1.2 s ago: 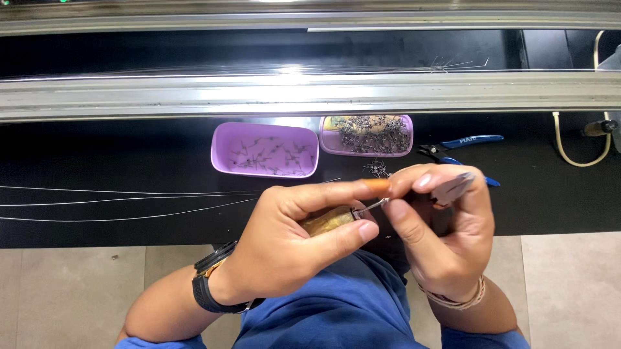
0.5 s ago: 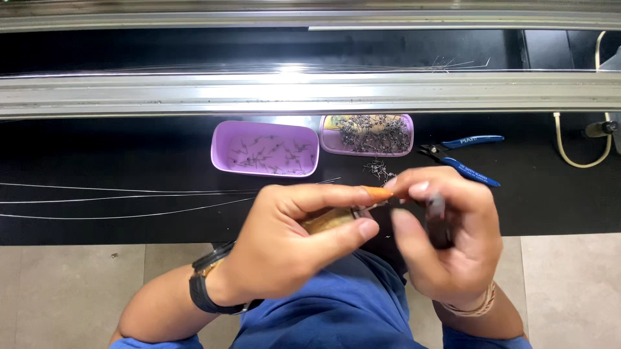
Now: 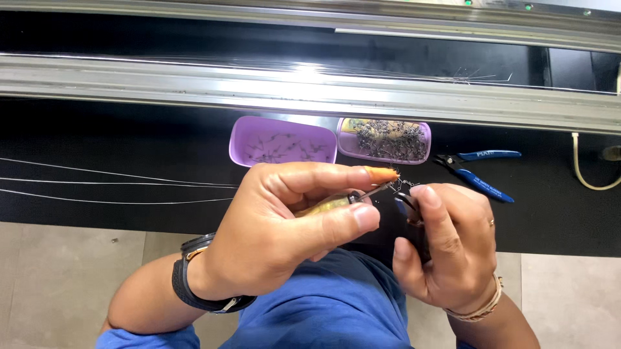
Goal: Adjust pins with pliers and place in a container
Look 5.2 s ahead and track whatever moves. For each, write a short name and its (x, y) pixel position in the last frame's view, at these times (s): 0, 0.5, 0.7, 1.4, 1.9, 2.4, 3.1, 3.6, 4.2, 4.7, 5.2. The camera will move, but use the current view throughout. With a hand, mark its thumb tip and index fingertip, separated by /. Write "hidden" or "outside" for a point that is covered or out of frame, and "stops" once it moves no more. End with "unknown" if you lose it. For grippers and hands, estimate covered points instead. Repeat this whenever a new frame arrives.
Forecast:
wooden-handled awl tool: (332, 204) (325, 218) (320, 217) (337, 221) (341, 223) (320, 223) (319, 232) (258, 271) (253, 234) (249, 208) (210, 151)
black-handled flat pliers: (415, 221) (422, 245) (430, 244) (432, 249) (409, 248) (420, 253) (417, 264) (420, 271) (372, 280) (449, 221) (521, 183)
small wire pin: (392, 187) (389, 206) (383, 206) (373, 204) (388, 202) (377, 209) (327, 255) (291, 290) (291, 305) hidden hidden
left hand: (370, 215)/(387, 178) (364, 233)/(373, 200) (360, 236)/(368, 204) (363, 221)/(372, 193) (366, 230)/(380, 218) (363, 237)/(375, 206) (368, 243)/(360, 233) (305, 284)/(300, 260) (275, 321)/(287, 295) (296, 231)/(289, 212) (239, 135)/(237, 110)
right hand: (404, 245)/(428, 196) (431, 271)/(406, 208) (432, 280)/(417, 206) (420, 283)/(424, 206) (398, 262)/(417, 212) (420, 287)/(405, 215) (419, 285)/(403, 229) (421, 287)/(406, 266) (359, 275)/(337, 286) (435, 236)/(435, 202) (522, 204)/(538, 176)

